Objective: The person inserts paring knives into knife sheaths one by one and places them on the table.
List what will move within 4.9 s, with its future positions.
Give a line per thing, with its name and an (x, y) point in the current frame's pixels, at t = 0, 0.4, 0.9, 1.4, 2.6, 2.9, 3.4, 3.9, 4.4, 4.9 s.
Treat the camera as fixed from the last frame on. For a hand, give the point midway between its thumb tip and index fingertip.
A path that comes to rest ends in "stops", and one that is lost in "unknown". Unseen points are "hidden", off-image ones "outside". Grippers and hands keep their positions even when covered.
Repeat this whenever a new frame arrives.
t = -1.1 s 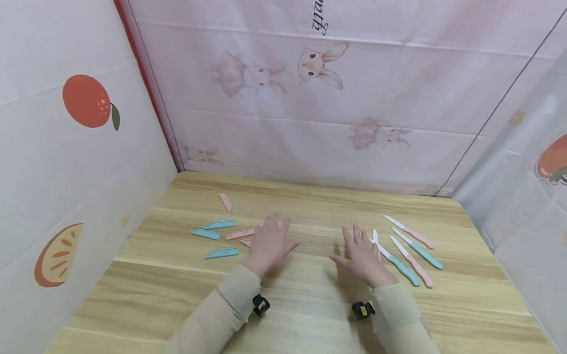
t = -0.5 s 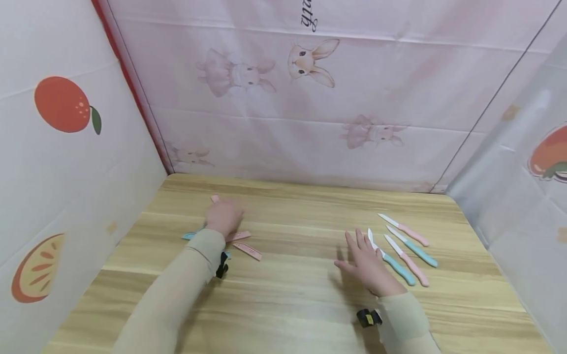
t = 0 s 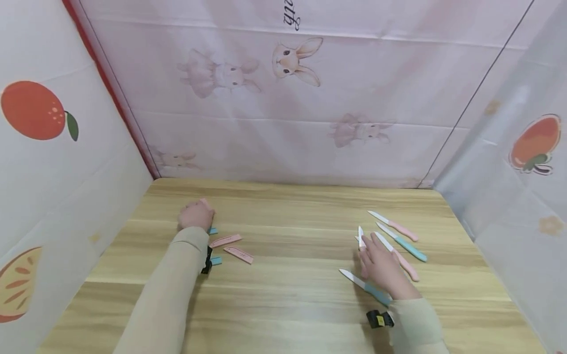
pink knife sheath: (205, 205) (213, 197) (247, 217) (275, 242) (286, 248) (289, 249) (291, 251) stops
pink paring knife: (362, 247) (362, 247) (363, 249) (359, 250) (362, 249) (349, 255) (342, 259) (341, 259) stops
left hand: (202, 208) (208, 207) (236, 218) (258, 238) (273, 242) (273, 244) (277, 245) stops
right hand: (357, 241) (385, 241) (364, 269) (364, 269) (366, 241) (353, 246) (349, 249) (346, 250) stops

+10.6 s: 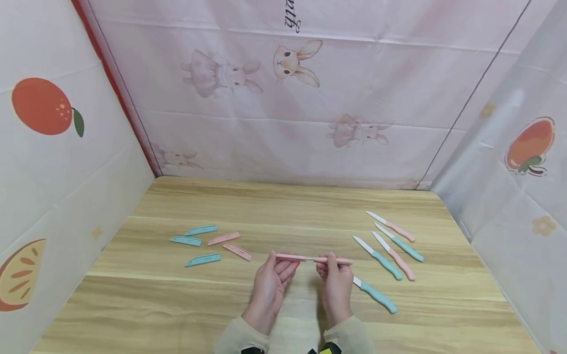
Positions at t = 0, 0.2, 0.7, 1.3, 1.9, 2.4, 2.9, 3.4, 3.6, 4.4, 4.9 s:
pink knife sheath: (291, 256) (291, 256) (292, 257) (294, 258) (295, 259) (294, 246) (292, 219) (290, 225) stops
pink paring knife: (319, 260) (319, 259) (319, 260) (318, 260) (317, 261) (314, 247) (314, 220) (309, 224) stops
left hand: (277, 251) (278, 251) (278, 252) (279, 251) (281, 252) (280, 241) (272, 217) (274, 230) (275, 230) (234, 232) (218, 242)
right hand: (322, 252) (322, 252) (322, 252) (320, 254) (321, 254) (337, 243) (339, 221) (327, 229) (325, 231) (326, 231) (366, 230)

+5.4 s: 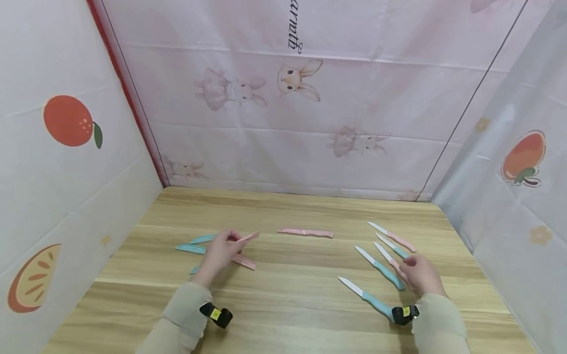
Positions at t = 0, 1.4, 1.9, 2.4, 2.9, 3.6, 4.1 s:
pink knife sheath: (246, 239) (266, 260) (279, 263) (284, 263) stops
pink paring knife: (395, 265) (407, 254) (367, 259) (339, 269) (336, 269) (331, 270) (327, 269)
left hand: (242, 241) (261, 254) (273, 257) (277, 258) stops
right hand: (396, 262) (406, 248) (373, 253) (344, 262) (342, 262) (338, 263) (334, 263)

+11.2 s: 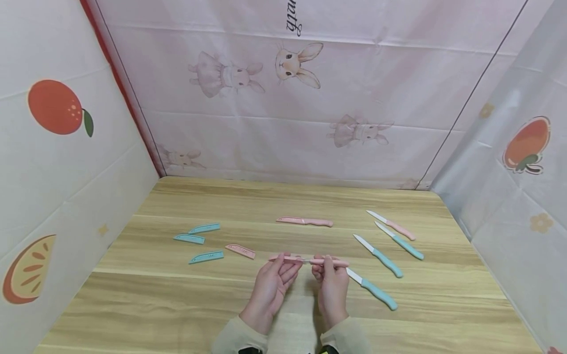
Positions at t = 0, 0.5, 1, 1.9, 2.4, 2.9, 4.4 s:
pink knife sheath: (288, 259) (289, 259) (290, 260) (286, 245) (290, 235) stops
pink paring knife: (314, 261) (313, 261) (313, 261) (310, 246) (313, 240) (311, 232) (307, 231)
left hand: (282, 253) (282, 253) (283, 254) (271, 241) (272, 235) (276, 238) (238, 246)
right hand: (320, 254) (318, 254) (317, 255) (338, 246) (338, 244) (329, 237) (376, 224)

